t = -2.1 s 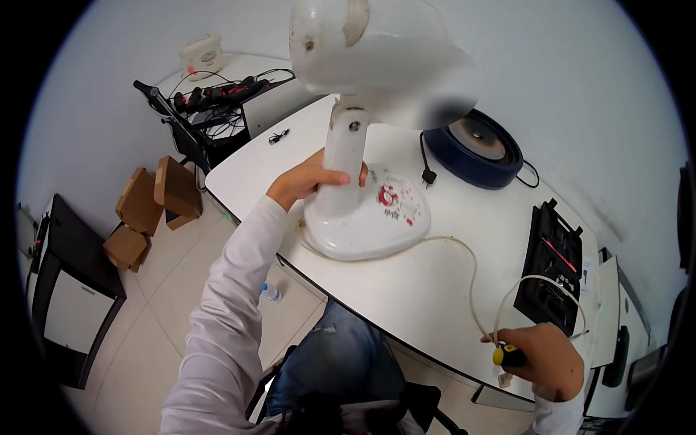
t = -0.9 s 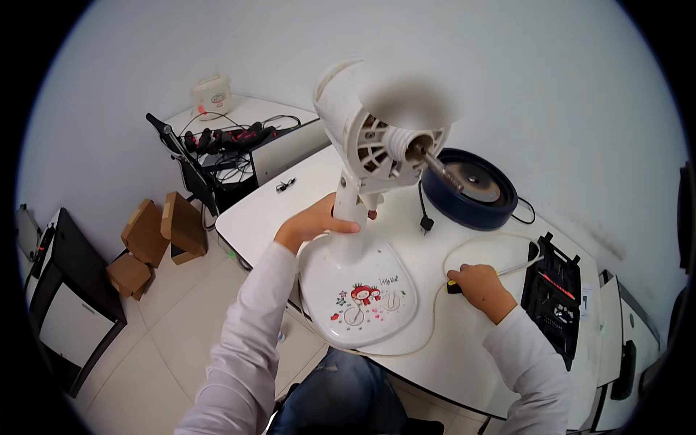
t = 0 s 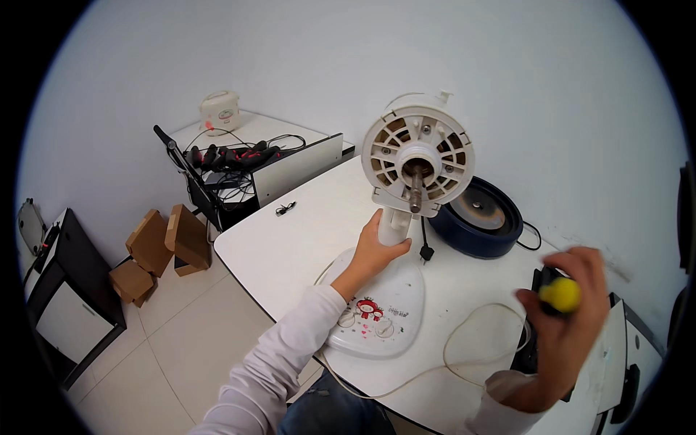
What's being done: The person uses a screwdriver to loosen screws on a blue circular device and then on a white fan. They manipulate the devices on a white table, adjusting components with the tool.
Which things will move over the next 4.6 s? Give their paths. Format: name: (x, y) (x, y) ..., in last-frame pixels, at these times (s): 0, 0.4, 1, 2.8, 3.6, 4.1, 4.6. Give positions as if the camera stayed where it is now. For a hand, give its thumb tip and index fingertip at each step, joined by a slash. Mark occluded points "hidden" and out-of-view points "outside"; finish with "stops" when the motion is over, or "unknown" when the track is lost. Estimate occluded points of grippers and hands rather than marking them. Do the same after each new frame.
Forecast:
white table fan without blades: (397, 217) (414, 215) (419, 207) hidden hidden (418, 208) (417, 208)
black and yellow screwdriver: (555, 291) (545, 351) (560, 286) (547, 231) (544, 230) (528, 233) (519, 240)
left hand: (410, 241)/(399, 216) (423, 233)/(406, 216) (426, 227)/(406, 206) unknown
right hand: (521, 294)/(552, 271) (610, 376)/(610, 336) (566, 425)/(623, 349) (534, 370)/(605, 304) (518, 366)/(593, 309) (510, 340)/(569, 348) (504, 344)/(537, 369)

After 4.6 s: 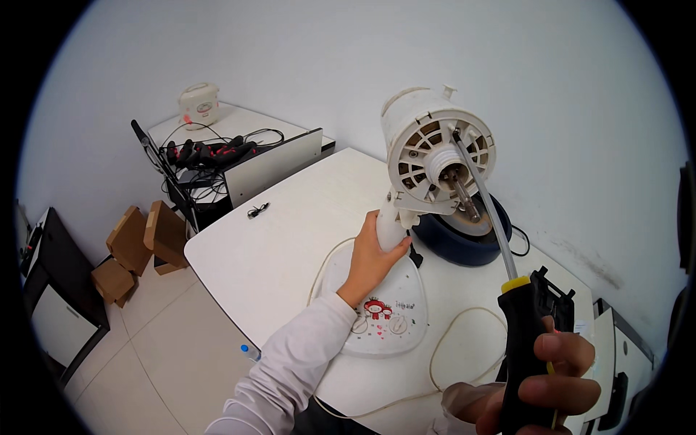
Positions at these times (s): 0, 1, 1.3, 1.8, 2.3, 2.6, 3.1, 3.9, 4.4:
black and yellow screwdriver: (515, 285) (511, 285) (505, 287) (500, 286) (512, 265) (519, 271) (544, 262) (564, 250) (551, 260)
left hand: (413, 239)/(393, 213) (412, 238)/(393, 213) (413, 238)/(394, 215) (413, 238)/(393, 215) (415, 238)/(394, 214) (414, 238)/(392, 213) (413, 241)/(390, 213) (571, 345)/(610, 320) (584, 363)/(611, 340)
right hand: (480, 404)/outside (462, 410)/outside (441, 413)/(465, 434) (428, 417)/(457, 427) (478, 385)/(525, 390) (471, 399)/(552, 387) (515, 393)/(606, 364) (576, 375)/(617, 375) outside/(629, 366)

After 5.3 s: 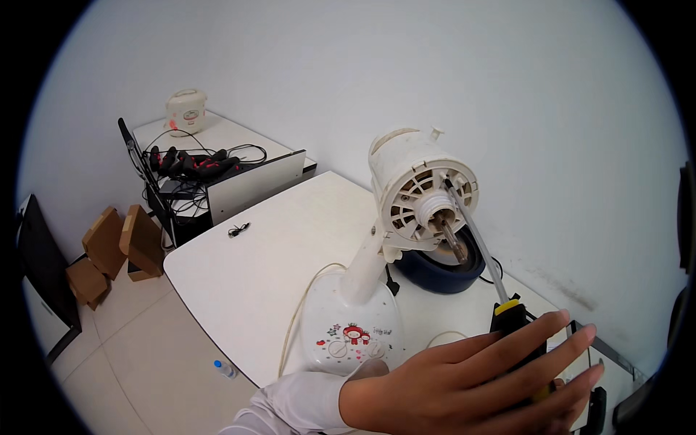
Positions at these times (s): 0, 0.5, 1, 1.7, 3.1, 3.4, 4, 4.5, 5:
black and yellow screwdriver: (507, 307) (505, 306) (511, 306) (510, 303) (494, 297) (493, 291) (485, 299) (505, 286) (503, 281)
left hand: (556, 395)/(586, 375) (542, 379)/(570, 374) (533, 372)/(551, 369) (531, 360)/(553, 354) (513, 334)/(546, 297) (506, 331)/(538, 306) (514, 352)/(545, 326) (522, 342)/(554, 304) (519, 333)/(549, 298)
right hand: (489, 428)/(540, 396) (528, 424)/outside outside/(586, 376) (511, 419)/(588, 367) (478, 404)/(508, 403) (495, 415)/(556, 369) (533, 411)/(541, 388) (547, 388)/(546, 369) (544, 376)/(543, 361)

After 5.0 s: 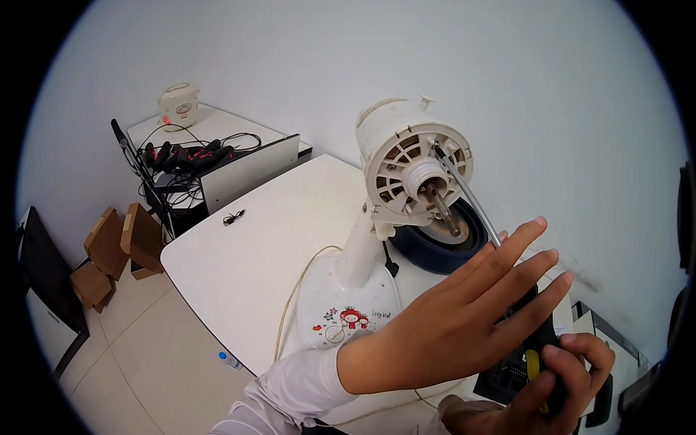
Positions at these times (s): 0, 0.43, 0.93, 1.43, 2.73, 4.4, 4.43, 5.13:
black and yellow screwdriver: (505, 256) (504, 256) (509, 256) (524, 278) (530, 274) (527, 283) (524, 282) (515, 283)
left hand: (525, 315)/(557, 275) (524, 316)/(556, 277) (520, 312)/(556, 272) (513, 296)/(557, 251) (557, 339)/(555, 284) (531, 322)/(535, 262) (530, 320)/(534, 261) (517, 297)/(529, 255)
right hand: (552, 364)/(551, 346) (551, 367)/(551, 346) (527, 385)/(590, 360) (515, 393)/(576, 405) (512, 408)/(550, 423) (475, 423)/(563, 411) (475, 427)/(576, 405) (495, 399)/outside

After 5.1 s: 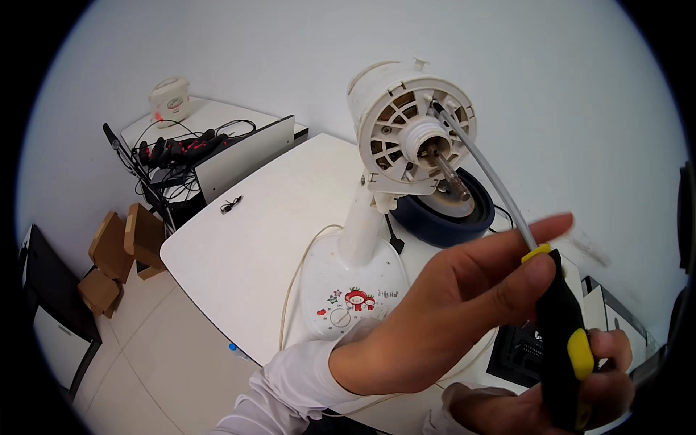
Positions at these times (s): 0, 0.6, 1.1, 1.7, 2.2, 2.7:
black and yellow screwdriver: (536, 253) (556, 253) (557, 255) (553, 255) (551, 255) (555, 261)
left hand: (540, 269)/(547, 223) (554, 272)/(550, 201) (557, 274)/(550, 203) unknown
right hand: (515, 388)/(539, 434) (564, 366)/(624, 358) (574, 364)/(624, 362) unknown

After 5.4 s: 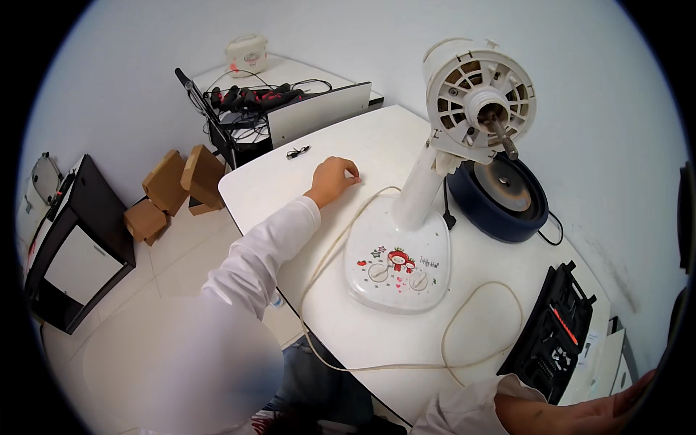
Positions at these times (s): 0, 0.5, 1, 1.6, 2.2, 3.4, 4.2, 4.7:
black and yellow screwdriver: hidden hidden hidden (617, 269) (610, 246) (612, 233) stops
left hand: (356, 178)/(353, 175) (356, 175)/(357, 167) (355, 168)/(354, 161) (360, 181)/(359, 169) (360, 183)/(359, 172) stops

